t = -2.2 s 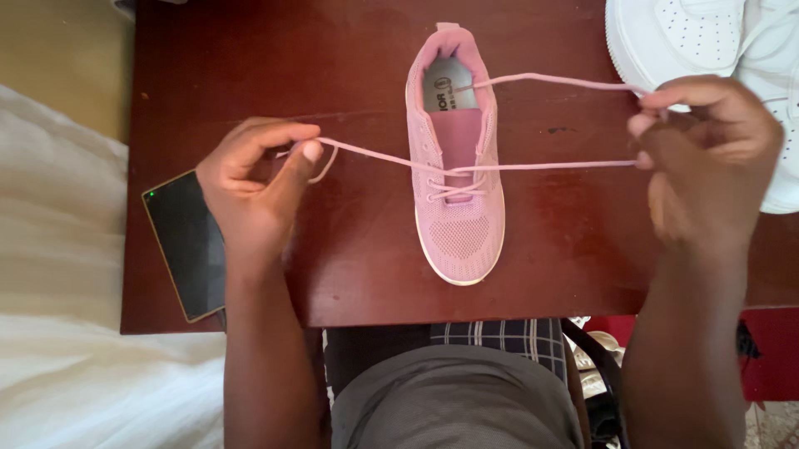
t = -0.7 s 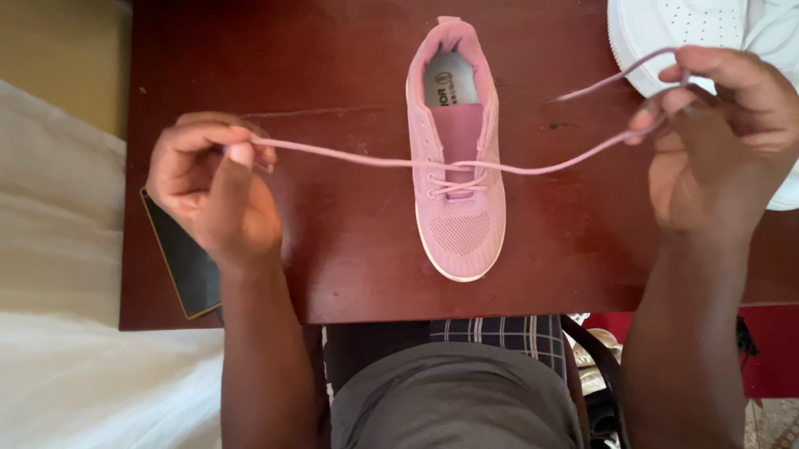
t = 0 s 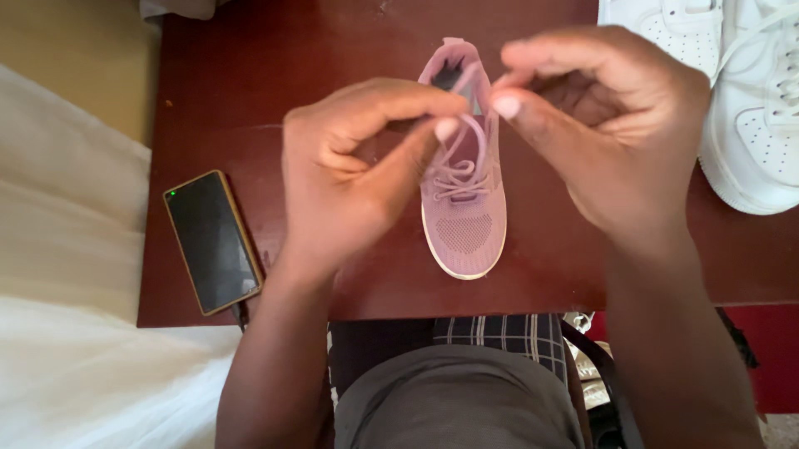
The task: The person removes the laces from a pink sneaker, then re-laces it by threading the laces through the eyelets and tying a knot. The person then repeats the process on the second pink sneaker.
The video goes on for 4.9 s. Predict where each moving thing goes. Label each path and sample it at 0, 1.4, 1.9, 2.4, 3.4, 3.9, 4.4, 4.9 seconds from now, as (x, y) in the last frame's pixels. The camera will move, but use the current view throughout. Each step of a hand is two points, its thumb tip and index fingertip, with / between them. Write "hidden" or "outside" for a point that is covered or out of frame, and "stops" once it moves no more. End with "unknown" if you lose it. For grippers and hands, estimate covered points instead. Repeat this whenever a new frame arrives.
pink shoelace: (459, 170) (455, 169) (494, 170) (448, 128) (426, 183) (408, 174) (453, 163) (453, 174)
left hand: (449, 122)/(455, 110) (368, 81)/(366, 62) (489, 104)/(509, 70) (458, 176)/(466, 92) (393, 121)/(404, 98) (375, 121)/(384, 102) (348, 125)/(350, 106) (308, 119)/(307, 103)
right hand: (494, 99)/(510, 54) (604, 111)/(638, 57) (638, 197)/(693, 125) (499, 123)/(516, 98) (472, 179)/(458, 126) (433, 205)/(419, 127) (468, 176)/(472, 134) (475, 190)/(478, 146)

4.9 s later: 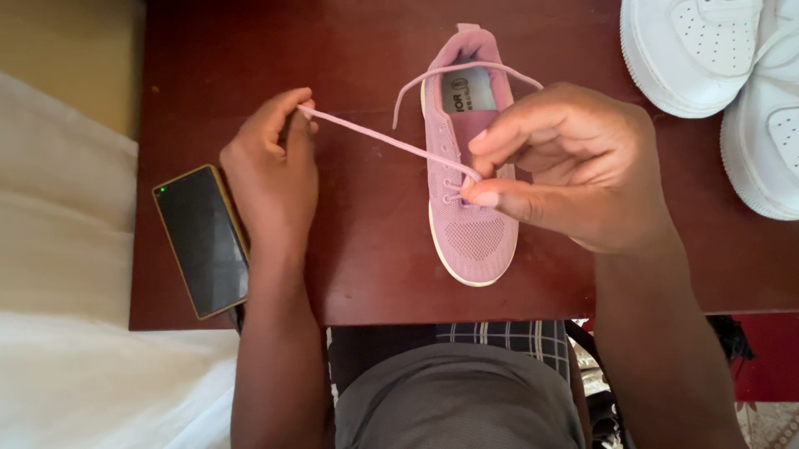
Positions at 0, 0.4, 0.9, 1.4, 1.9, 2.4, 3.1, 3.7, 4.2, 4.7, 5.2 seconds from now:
pink shoelace: (462, 172) (474, 162) (493, 164) (494, 182) (483, 185) (465, 188) (452, 193) stops
left hand: (303, 107)/(302, 88) (307, 101)/(304, 76) (353, 98)/(360, 75) (489, 156)/(506, 133) (467, 141)/(473, 115) (433, 219)/(419, 166) (398, 162)/(400, 145) (412, 182)/(417, 167) (416, 186)/(413, 168) (417, 190)/(412, 177) (432, 181)/(428, 165)
right hand: (487, 194)/(493, 146) (499, 165)/(500, 128) (556, 127)/(572, 99) (546, 107)/(589, 70) (535, 176)/(508, 126) (501, 136)/(497, 118) (454, 163)/(470, 138) (453, 162)/(451, 147) (454, 162)/(453, 149) (453, 160)/(454, 148) (463, 176)/(450, 154)

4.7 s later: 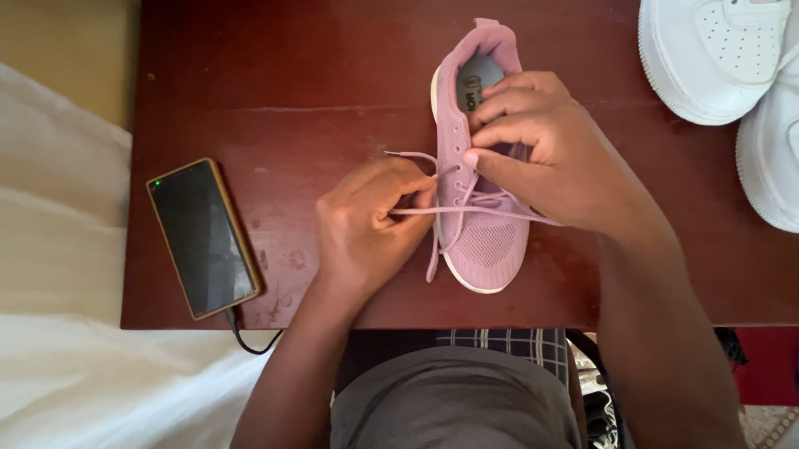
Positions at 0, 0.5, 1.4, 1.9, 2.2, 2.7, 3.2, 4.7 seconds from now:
pink shoelace: (468, 206) (466, 201) (474, 196) (474, 189) (468, 196) (473, 179) (466, 188) (475, 180)
left hand: (430, 192)/(426, 179) (446, 183)/(443, 166) (440, 175)/(455, 128) (442, 176)/(454, 132) (447, 177)/(454, 130) (449, 178)/(453, 135) (445, 176)/(455, 146) (448, 184)/(448, 169)
right hand: (469, 162)/(470, 148) (478, 178)/(465, 154) (505, 141)/(487, 101) (522, 86)/(523, 87) (480, 164)/(466, 131) (555, 71)/(553, 64) (467, 159)/(463, 146) (553, 93)/(549, 81)

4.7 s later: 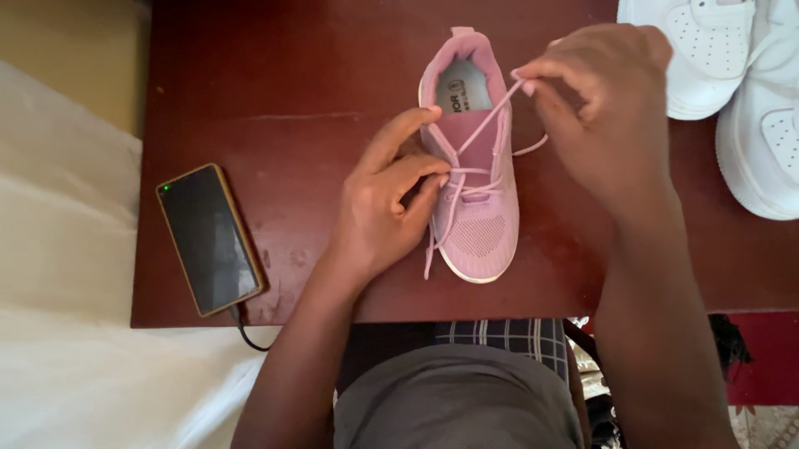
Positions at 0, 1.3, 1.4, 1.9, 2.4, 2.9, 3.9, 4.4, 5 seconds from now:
pink knit sneaker: (471, 157) (471, 161) (474, 156) (474, 156) (474, 156) (474, 156) (485, 157) stops
pink shoelace: (467, 175) (474, 182) (489, 186) (488, 144) (508, 145) (479, 152) (514, 188) stops
left hand: (442, 180)/(441, 164) (454, 179)/(451, 163) (469, 198)/(469, 172) (457, 153)/(459, 148) (510, 155)/(504, 122) (452, 161)/(442, 148) (474, 160)/(489, 140) (481, 170)/(488, 153) (493, 165)/(494, 151)
right hand: (536, 92)/(531, 81) (541, 223)/(534, 248) (558, 220)/(539, 230) (607, 70)/(596, 67) (536, 141)/(534, 124) (598, 77)/(580, 58) (533, 150)/(526, 130) (531, 173)/(534, 154) (526, 165)/(523, 149)

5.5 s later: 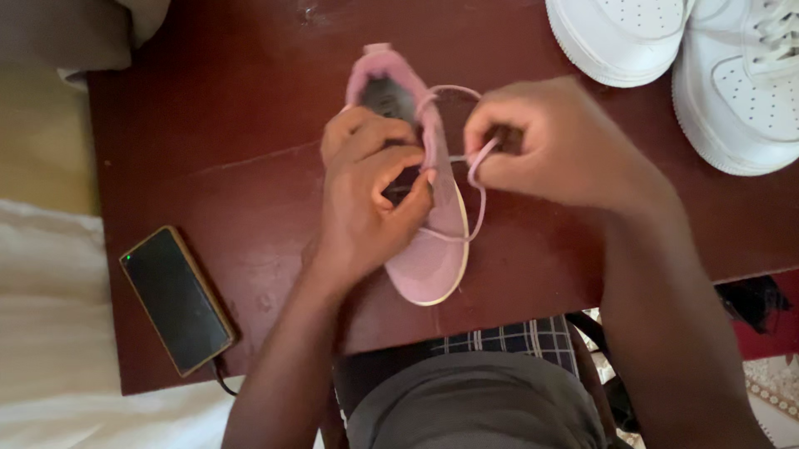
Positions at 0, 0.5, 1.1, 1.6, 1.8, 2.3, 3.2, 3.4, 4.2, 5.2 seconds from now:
pink shoelace: (464, 193) (462, 206) (443, 240) (439, 223) (432, 224) (412, 222) (410, 213) (406, 210) (399, 201) (400, 204)
left hand: (431, 179)/(424, 160) (419, 204)/(428, 185) (397, 212)/(419, 197) (409, 212)/(422, 200) (418, 220)/(421, 205) (392, 195)/(391, 192) (376, 192)/(386, 184) (365, 177)/(367, 174) (300, 135)/(290, 131) (360, 194)/(370, 158)
right hand: (485, 168)/(483, 157) (525, 161)/(497, 128) (464, 237)/(463, 219) (448, 221)/(451, 214) (441, 224)/(442, 218) (445, 195)/(441, 169) (449, 197)/(452, 174) (448, 197)/(453, 173) (450, 195)/(455, 174) (439, 204)/(453, 173)

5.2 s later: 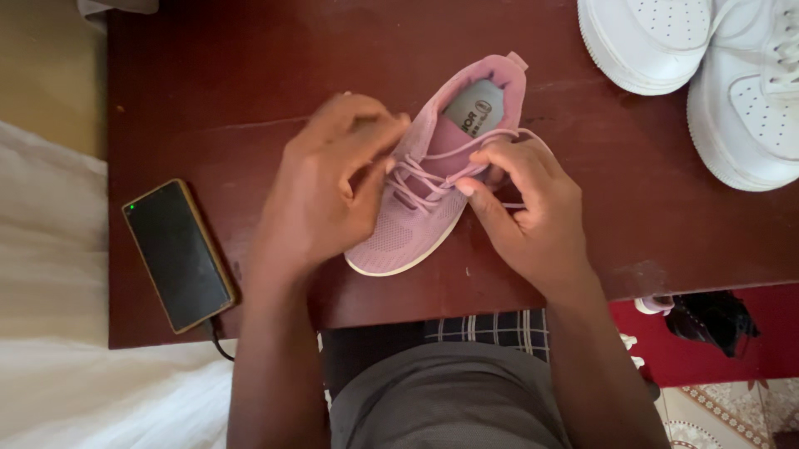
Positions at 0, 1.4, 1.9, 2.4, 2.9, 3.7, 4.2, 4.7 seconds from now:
pink knit sneaker: (436, 168) (431, 173) (440, 155) (422, 150) (404, 142) (416, 146) (432, 146) (438, 160)
pink shoelace: (424, 180) (426, 180) (436, 162) (432, 143) (438, 143) (430, 148) (455, 148) (464, 142)
left hand: (386, 166)/(400, 130) (404, 147)/(457, 111) (402, 129)/(412, 122) (390, 170)/(404, 167) (399, 182)/(396, 161) (400, 183)/(395, 164) (423, 206)/(408, 186) (375, 217)/(393, 182)
right hand: (462, 184)/(479, 154) (374, 290)/(372, 253) (425, 280)/(432, 239) (541, 184)/(532, 147) (431, 208)/(445, 195) (481, 181)/(476, 192) (456, 198)/(444, 200) (546, 166)/(519, 150)

